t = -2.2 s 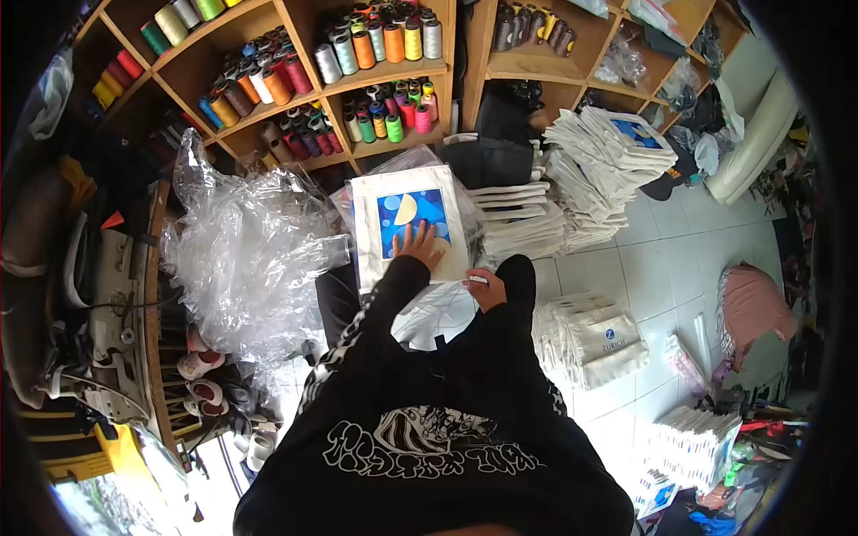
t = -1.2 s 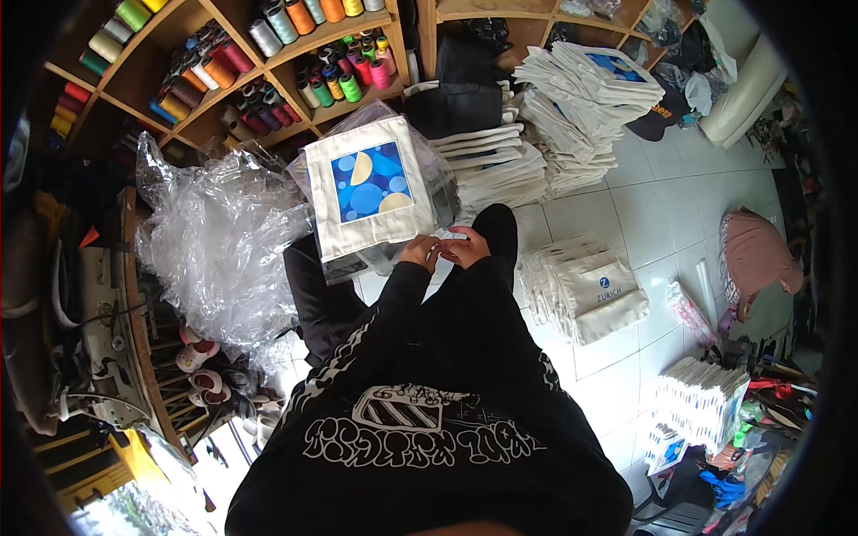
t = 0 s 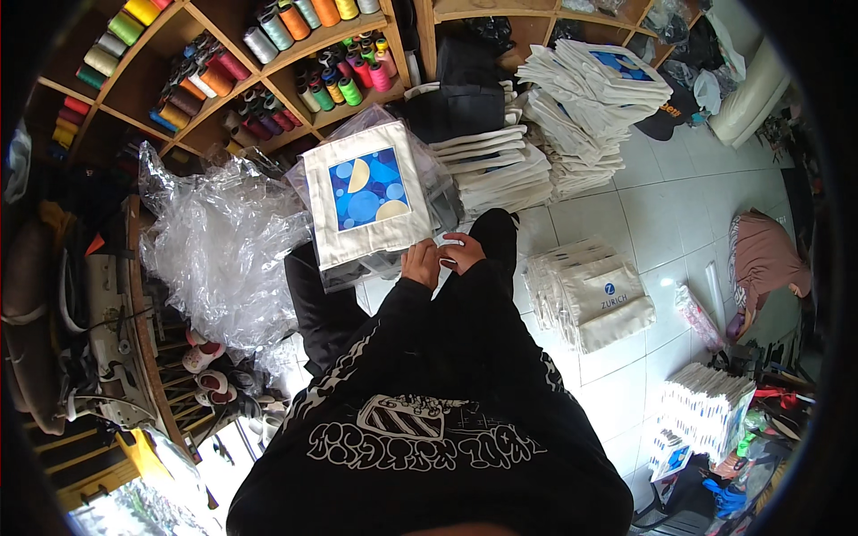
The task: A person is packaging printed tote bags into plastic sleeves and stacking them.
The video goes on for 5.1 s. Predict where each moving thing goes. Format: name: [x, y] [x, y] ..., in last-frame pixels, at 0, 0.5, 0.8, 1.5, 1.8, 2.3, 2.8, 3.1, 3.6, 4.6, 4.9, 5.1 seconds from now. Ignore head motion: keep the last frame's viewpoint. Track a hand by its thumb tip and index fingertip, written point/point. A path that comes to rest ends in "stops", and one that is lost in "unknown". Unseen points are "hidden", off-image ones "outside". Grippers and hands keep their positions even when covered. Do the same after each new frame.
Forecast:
left hand: [437, 256]/[436, 249] [346, 291]/[344, 285] [238, 370]/[237, 369] [314, 295]/[308, 283] [333, 283]/[329, 271] [331, 281]/[332, 276] [334, 287]/[339, 278] [334, 287]/[340, 281] [327, 281]/[327, 276] [333, 280]/[331, 275] [328, 282]/[326, 279] [325, 281]/[325, 278]
right hand: [442, 248]/[442, 237] [446, 247]/[452, 236] [440, 246]/[445, 234] [461, 248]/[460, 238] [459, 249]/[458, 234] [453, 243]/[450, 238] [451, 245]/[449, 239] [449, 246]/[449, 241] [457, 245]/[456, 239] [451, 251]/[449, 243] stops

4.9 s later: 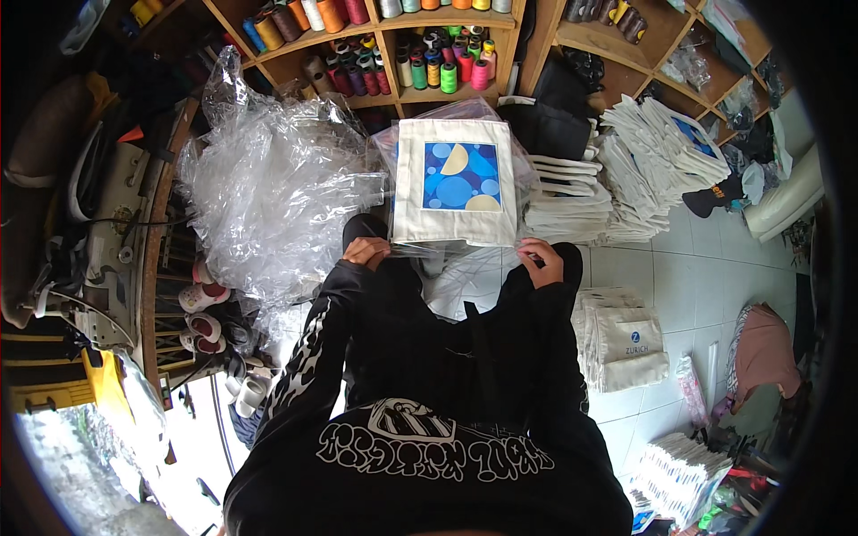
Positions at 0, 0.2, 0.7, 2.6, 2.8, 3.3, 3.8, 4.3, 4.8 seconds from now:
right hand: [522, 256]/[524, 250] [522, 257]/[525, 252] [522, 252]/[525, 250] [504, 269]/[506, 264] [507, 269]/[509, 264] stops

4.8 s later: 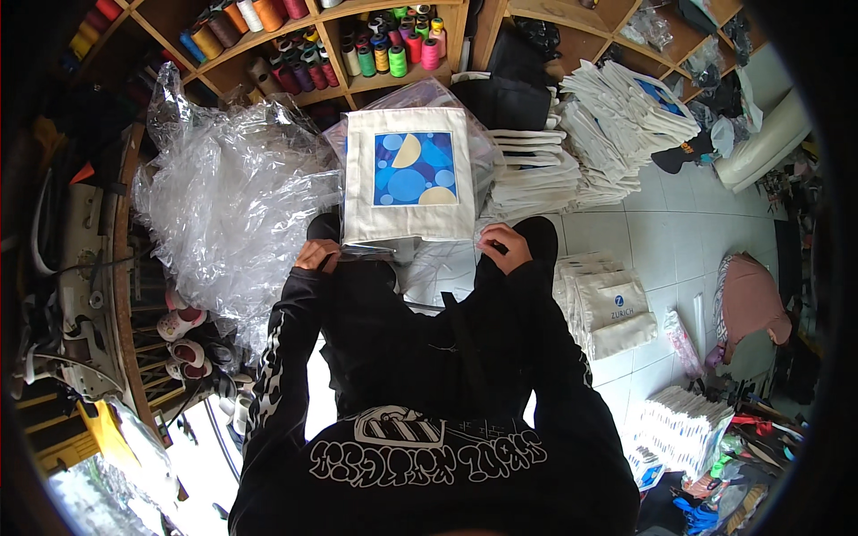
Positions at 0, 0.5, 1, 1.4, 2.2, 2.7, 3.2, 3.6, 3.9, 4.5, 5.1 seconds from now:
cream tote bag with blue print in clear plastic sleeve: [410, 176] [413, 175] [414, 166] [406, 160] [334, 182] [342, 90] [389, 128] [395, 165] [394, 166] [395, 169] [397, 175]
left hand: [335, 254]/[336, 250] [338, 252]/[337, 252] [317, 229]/[314, 226] [265, 174]/[263, 171] [207, 188]/[217, 191] [225, 53]/[225, 62] [296, 174]/[295, 173] [324, 236]/[324, 235] [323, 234]/[324, 235] [322, 235]/[324, 238] [331, 243]/[335, 248]
right hand: [482, 248]/[483, 240] [487, 245]/[489, 239] [510, 217]/[516, 213] [544, 157]/[550, 152] [465, 113]/[465, 116] outside/[440, 1] [486, 141]/[486, 139] [476, 214]/[477, 212] [473, 216]/[476, 214] [470, 217]/[473, 218] [468, 226]/[471, 229]

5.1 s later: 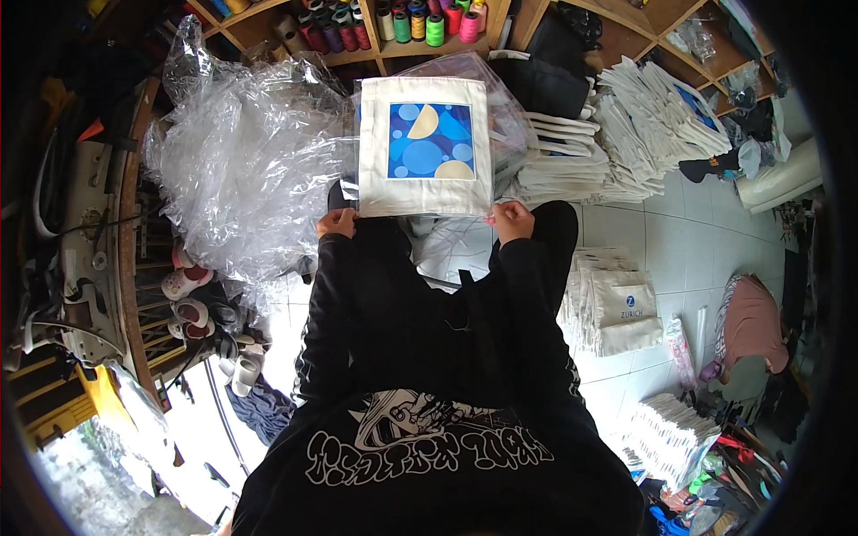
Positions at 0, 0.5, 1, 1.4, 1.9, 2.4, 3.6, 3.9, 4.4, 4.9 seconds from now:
cream tote bag with blue print in clear plastic sleeve: [426, 146] [425, 147] [426, 147] [425, 145] [429, 148] [427, 147] [425, 150] [425, 148] [415, 146] [498, 204]
left hand: [350, 210]/[354, 215] [354, 211]/[354, 213] [351, 206]/[353, 212] [368, 200]/[362, 208] [372, 201]/[362, 206] [372, 202]/[362, 209] [340, 202]/[348, 207] [366, 212]/[358, 208] [352, 198]/[341, 184] [502, 336]/[523, 305]
right hand: [493, 206]/[497, 209] [489, 209]/[495, 213] [493, 210]/[494, 209] [480, 201]/[474, 201] [486, 199]/[476, 199] [485, 196]/[478, 195] [506, 197]/[486, 200] [472, 209]/[470, 199] [459, 212]/[460, 193] [525, 286]/[505, 250]

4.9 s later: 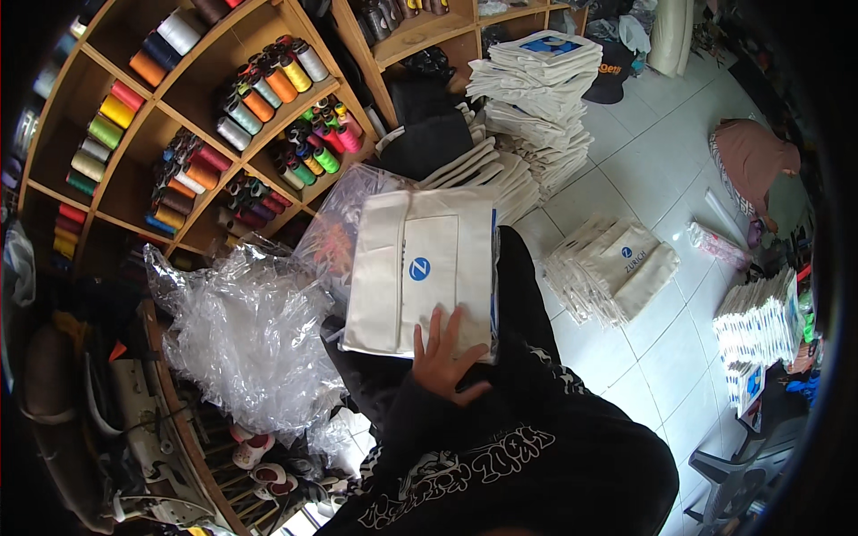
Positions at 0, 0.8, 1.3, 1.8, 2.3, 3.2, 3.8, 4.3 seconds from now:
cream tote bag with blue print in clear plastic sleeve: [422, 275] [420, 310] [420, 324] [389, 273] [503, 258] [629, 278] [624, 271] hidden
left hand: [481, 372]/[478, 339] [404, 300]/[338, 276] [377, 335]/[359, 312] [344, 330]/[331, 312] [495, 293]/[471, 270] [517, 316]/[516, 309] [513, 314]/[515, 311] [505, 309]/[511, 313]
right hand: [494, 320]/[462, 302] [477, 287]/[444, 297] [484, 291]/[472, 290] [561, 299]/[542, 260] [528, 314]/[532, 287] [647, 294]/[665, 298] [636, 266]/[658, 256] unknown

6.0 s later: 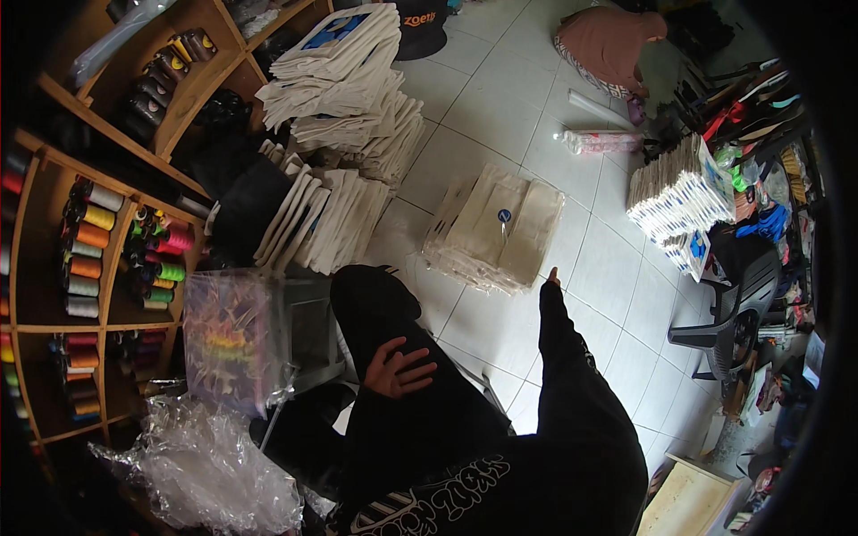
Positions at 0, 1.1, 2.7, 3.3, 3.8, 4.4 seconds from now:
cream tote bag with blue print in clear plastic sleeve: [507, 225] hidden [457, 241] [456, 251] [454, 246] [445, 242]
left hand: [396, 351]/[405, 341] [406, 231]/[394, 246] [452, 243]/[428, 211] [448, 259]/[429, 224] [427, 265]/[412, 227] [316, 395]/[279, 371]

